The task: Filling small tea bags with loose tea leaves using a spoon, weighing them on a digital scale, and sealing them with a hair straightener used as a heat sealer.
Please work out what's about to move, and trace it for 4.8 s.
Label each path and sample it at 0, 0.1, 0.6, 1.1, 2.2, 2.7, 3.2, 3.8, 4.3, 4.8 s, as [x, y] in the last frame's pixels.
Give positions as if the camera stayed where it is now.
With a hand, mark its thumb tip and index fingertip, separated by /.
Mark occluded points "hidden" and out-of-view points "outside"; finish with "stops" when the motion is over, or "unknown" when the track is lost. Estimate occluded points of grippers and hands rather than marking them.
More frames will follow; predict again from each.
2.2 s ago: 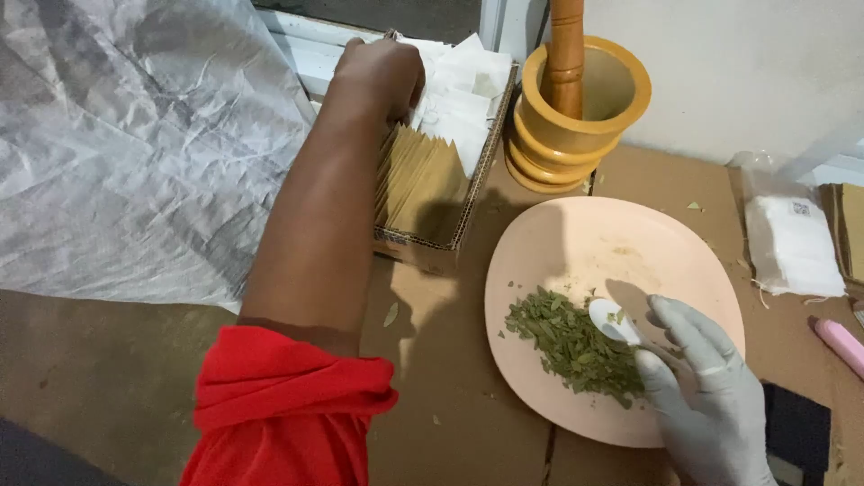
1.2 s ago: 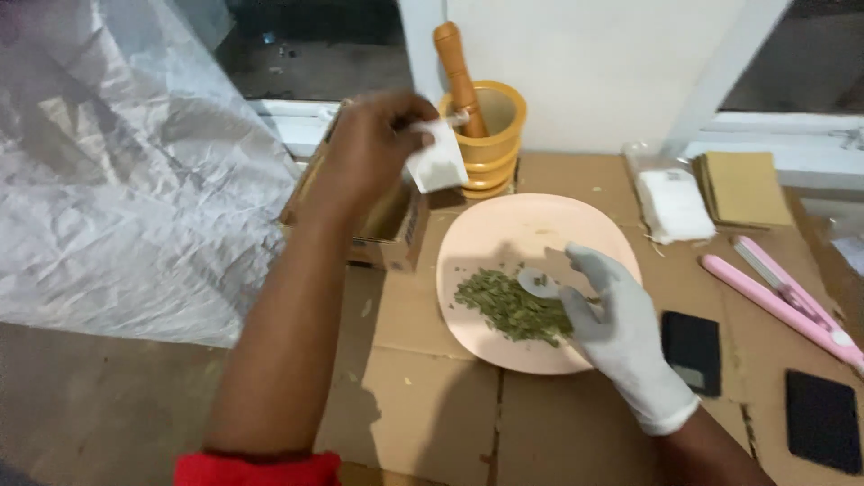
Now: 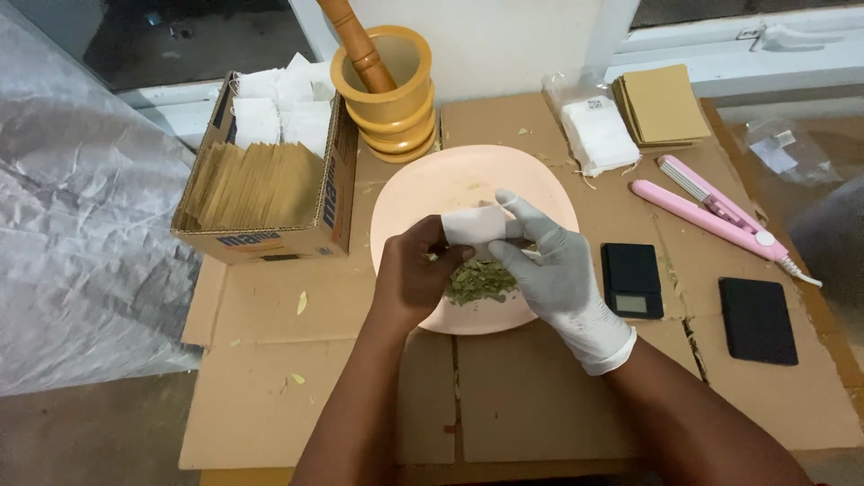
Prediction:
small white tea bag: [474, 227] [474, 226] [474, 233] [476, 239] [473, 243] [480, 248] [491, 252] [499, 256] [501, 258] [512, 265]
left hand: [466, 250]/[462, 231] [464, 250]/[461, 234] [460, 242]/[448, 253] [462, 247]/[459, 249] [465, 252]/[463, 241] [469, 251]/[467, 239] [480, 252]/[478, 245] [486, 254]/[487, 250] [488, 254]/[486, 249] [502, 265]/[503, 257]
right hand: [495, 244]/[505, 192] [496, 242]/[505, 190] [495, 250]/[501, 199] [491, 251]/[498, 201] [485, 255]/[487, 209] [527, 222]/[534, 174] [650, 307]/[660, 272] [642, 326]/[647, 304] [663, 318]/[670, 289] [527, 269]/[546, 224]

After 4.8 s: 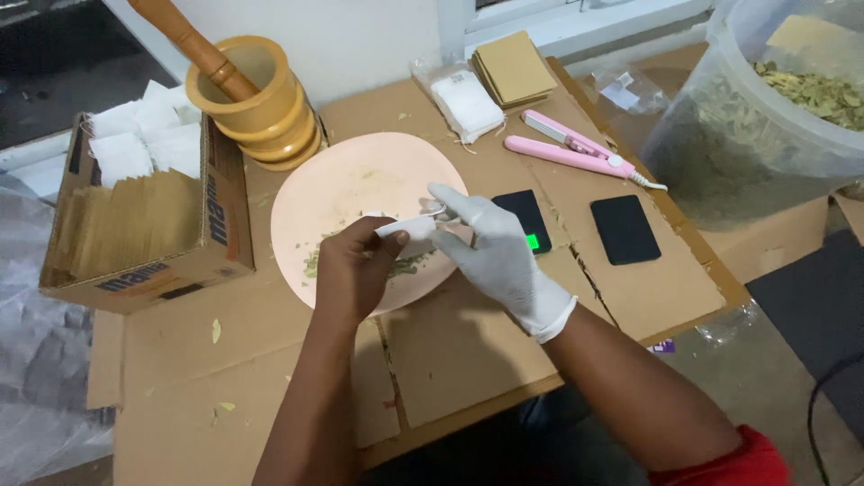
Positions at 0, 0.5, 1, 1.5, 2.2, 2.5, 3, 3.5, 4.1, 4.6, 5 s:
small white tea bag: [412, 232] [418, 233] [438, 226] [551, 164] [532, 181] [522, 189] [518, 197] stops
left hand: [404, 236]/[403, 228] [407, 240]/[410, 232] [349, 209]/[380, 218] [374, 214]/[389, 219] [385, 217]/[394, 223] stops
right hand: [426, 232]/[428, 185] [440, 238]/[433, 211] [451, 223]/[449, 182] [573, 174]/[587, 129] [555, 182]/[563, 140] [540, 187]/[542, 144] [537, 199]/[541, 161] [546, 194]/[546, 165] [563, 179]/[565, 145] stops

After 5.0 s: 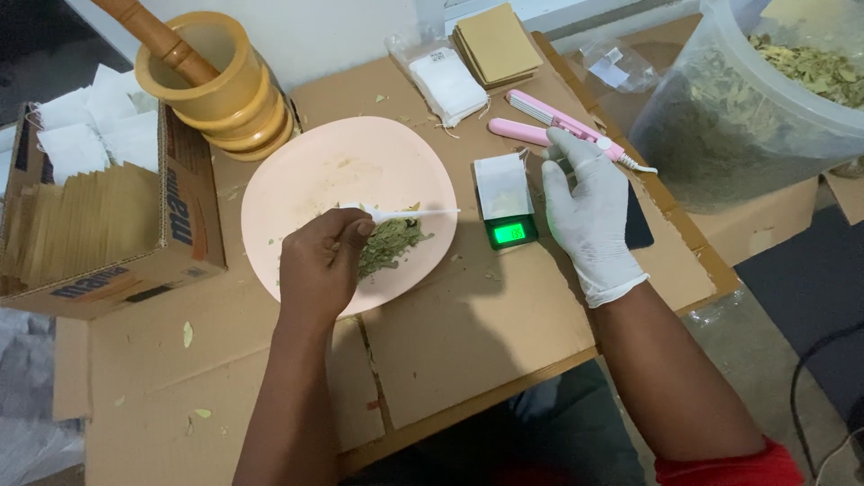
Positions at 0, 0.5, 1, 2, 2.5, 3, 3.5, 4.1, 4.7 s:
small white tea bag: [502, 186] [502, 186] [502, 186] [416, 161] [314, 207] [304, 211] [293, 210] [307, 223] [323, 207]
white plastic spoon: [402, 213] [402, 213] [402, 213] [402, 213] [392, 214] [381, 215] [384, 193] [362, 175] [375, 183]
left hand: [362, 212]/[371, 212] [362, 214]/[370, 214] [358, 214]/[364, 237] [381, 218]/[346, 177] [326, 207]/[315, 201] [292, 205]/[287, 202] [274, 201]/[277, 200] [292, 206]/[297, 201] [297, 215]/[278, 180]
right hand: [553, 164]/[552, 127] [548, 167]/[547, 128] [498, 124]/[499, 120] [437, 155]/[441, 157] [343, 186]/[336, 183] [401, 221]/[404, 211] [409, 196]/[411, 193] [387, 165]/[378, 165] [388, 183]/[380, 184]

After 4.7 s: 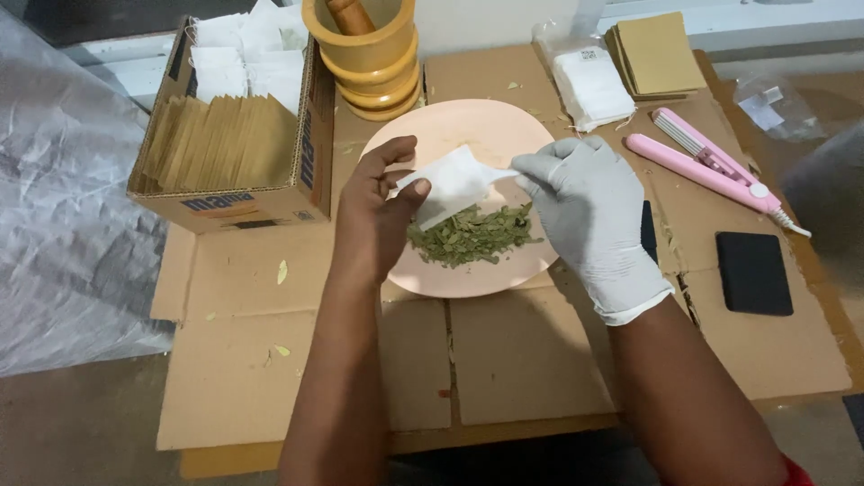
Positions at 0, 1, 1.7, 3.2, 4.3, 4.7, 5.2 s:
small white tea bag: [448, 185] [454, 184] [445, 182] [444, 182] [421, 169] stops
left hand: [420, 186]/[409, 147] [418, 176]/[411, 156] [406, 169]/[404, 157] [403, 167]/[399, 155] [385, 170]/[384, 144] [392, 169]/[390, 145] [422, 180]/[411, 169]
right hand: [522, 177]/[514, 176] [514, 183]/[501, 183] [511, 187]/[502, 183] [506, 186]/[497, 179] [514, 179]/[509, 169] [513, 179]/[507, 170] [520, 176]/[514, 166]

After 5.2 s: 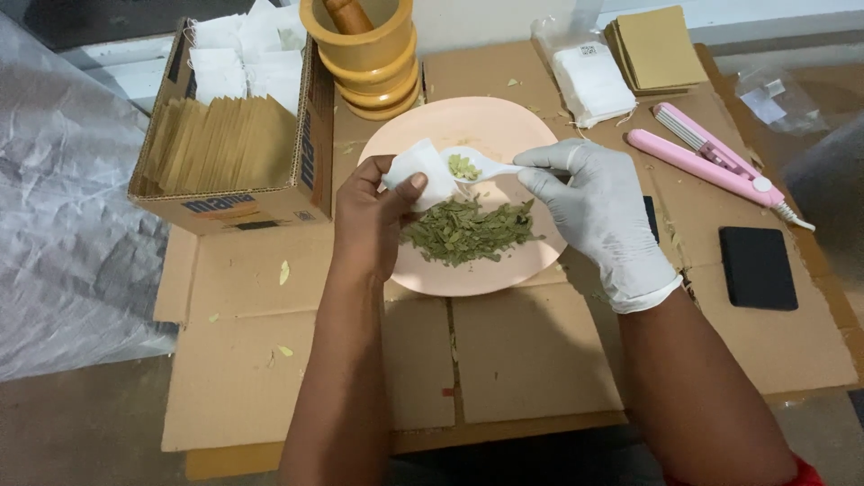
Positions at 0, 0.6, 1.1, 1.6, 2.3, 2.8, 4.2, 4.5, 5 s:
small white tea bag: [420, 173] [415, 167] [475, 183] [493, 184] [499, 190] [626, 174] [528, 216] [531, 215] [533, 220]
white plastic spoon: [493, 167] [495, 194] hidden hidden hidden [553, 195] stops
left hand: [422, 177]/[411, 167] [399, 158]/[408, 164] [454, 179]/[466, 184] [465, 190]/[473, 188] [472, 194]/[481, 192] [491, 200]/[489, 182] [517, 218]/[513, 210] [520, 221]/[518, 211] [524, 221]/[521, 216]
right hand: [520, 172]/[514, 162] [524, 195]/[518, 191] [477, 179]/[484, 142] [505, 175]/[515, 135] [504, 176]/[509, 138] [650, 140]/[662, 102] [655, 264]/[675, 233] [646, 273]/[653, 251] [651, 267]/[663, 249]

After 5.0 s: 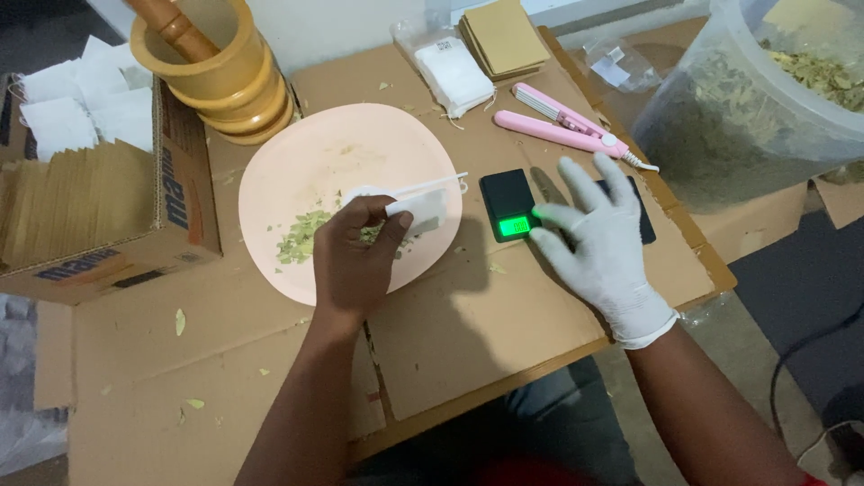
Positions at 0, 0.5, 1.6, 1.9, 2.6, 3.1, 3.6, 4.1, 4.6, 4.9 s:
small white tea bag: [419, 212] [448, 218] [507, 176] [507, 182] stops
left hand: [404, 215]/[401, 210] [427, 224]/[419, 215] [371, 201]/[377, 195] [377, 207]/[379, 205] stops
right hand: [534, 231]/[540, 213] [468, 211]/[458, 161] [501, 162]/[512, 106] [541, 146]/[519, 84] [552, 132]/[564, 92] [553, 133]/[564, 94] [544, 137]/[553, 101] [550, 133]/[562, 100] [530, 149]/[527, 129] [507, 154]/[514, 128]

